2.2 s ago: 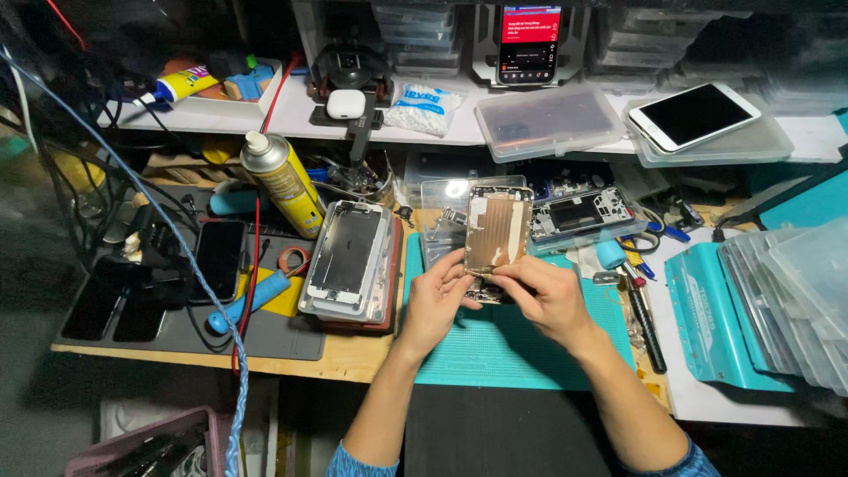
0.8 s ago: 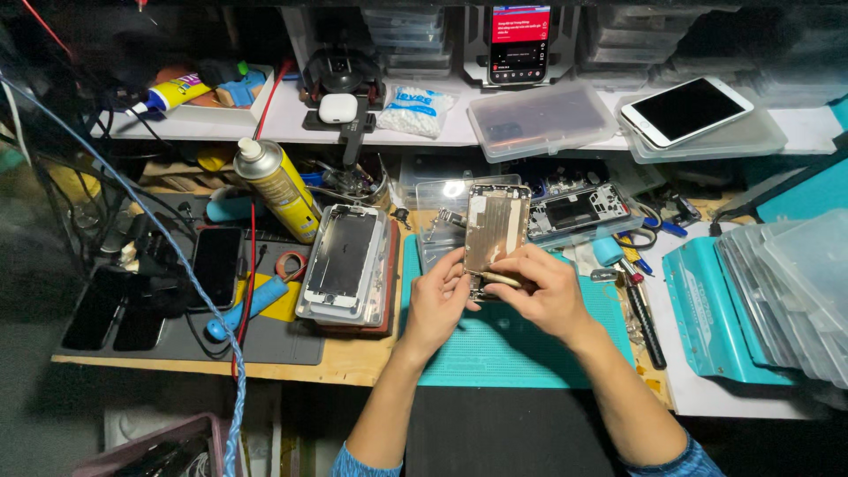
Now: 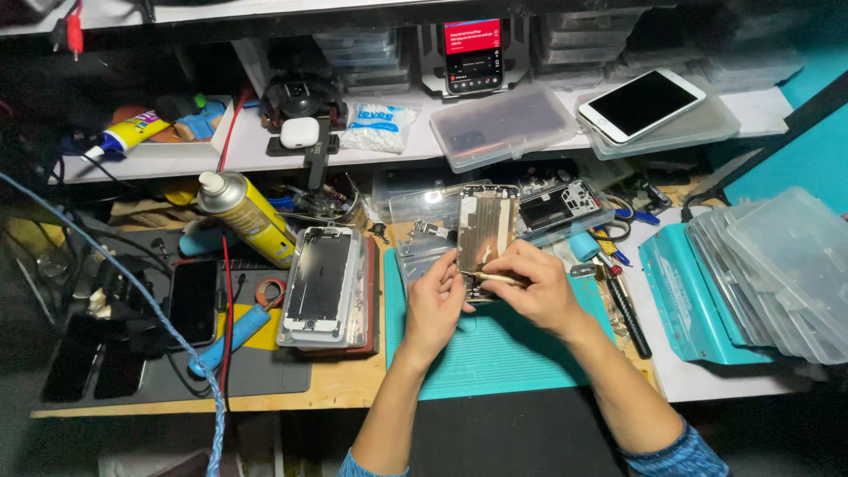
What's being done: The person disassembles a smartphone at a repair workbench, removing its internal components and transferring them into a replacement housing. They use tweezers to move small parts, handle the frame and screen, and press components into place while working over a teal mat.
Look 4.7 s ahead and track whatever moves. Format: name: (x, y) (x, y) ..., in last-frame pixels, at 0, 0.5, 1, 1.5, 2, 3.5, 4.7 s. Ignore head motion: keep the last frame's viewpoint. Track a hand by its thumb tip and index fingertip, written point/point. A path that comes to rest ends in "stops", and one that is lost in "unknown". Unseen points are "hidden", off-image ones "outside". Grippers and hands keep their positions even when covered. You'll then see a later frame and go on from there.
gold metal phone housing: (486, 238) (498, 234) (511, 225) (509, 230) (495, 235) (343, 235) (333, 250)
small brass precision screwdriver: (494, 277) (497, 271) (513, 267) (520, 275) (498, 274) (480, 259) (457, 256)
left hand: (462, 276)/(460, 247) (470, 269)/(467, 239) (484, 261)/(484, 229) (483, 263)/(482, 235) (469, 271)/(474, 245) (360, 279)/(344, 253) (356, 292)/(307, 264)
right hand: (489, 284)/(491, 268) (494, 272)/(497, 259) (506, 274)/(510, 258) (506, 275)/(511, 265) (497, 283)/(499, 267) (477, 267)/(478, 258) (449, 261)/(449, 252)

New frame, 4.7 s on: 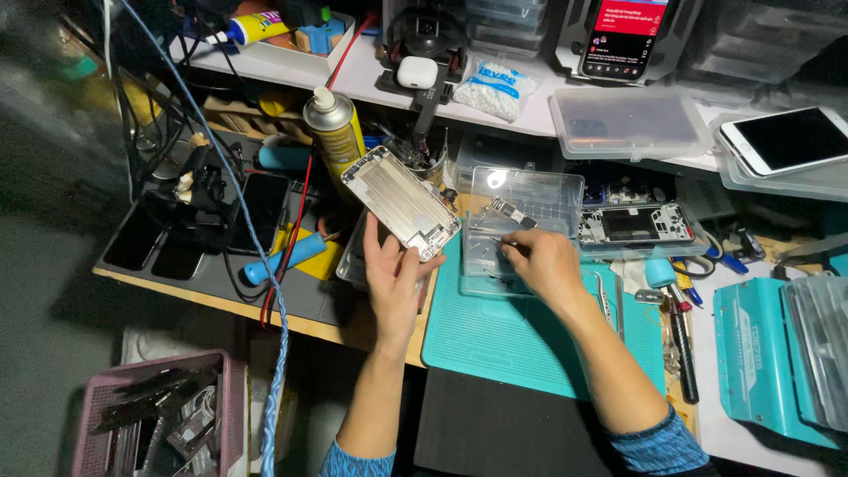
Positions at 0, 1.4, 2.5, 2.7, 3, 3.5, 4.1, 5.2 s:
gold metal phone housing: (401, 203) (457, 225) (470, 226) (476, 230) (516, 232) (525, 227) stops
small brass precision screwdriver: (514, 245) (553, 273) (556, 283) (573, 283) (579, 293) stops
left hand: (412, 249)/(372, 208) (454, 266)/(466, 245) (466, 258)/(474, 239) (482, 268)/(483, 247) (516, 277)/(517, 263) (526, 278)/(526, 272) stops
right hand: (505, 248)/(506, 239) (542, 273)/(542, 262) (543, 284)/(544, 275) (555, 284)/(555, 270) (557, 293)/(557, 278) (558, 295)/(559, 279) (558, 296)/(558, 281) (567, 293)/(562, 275)

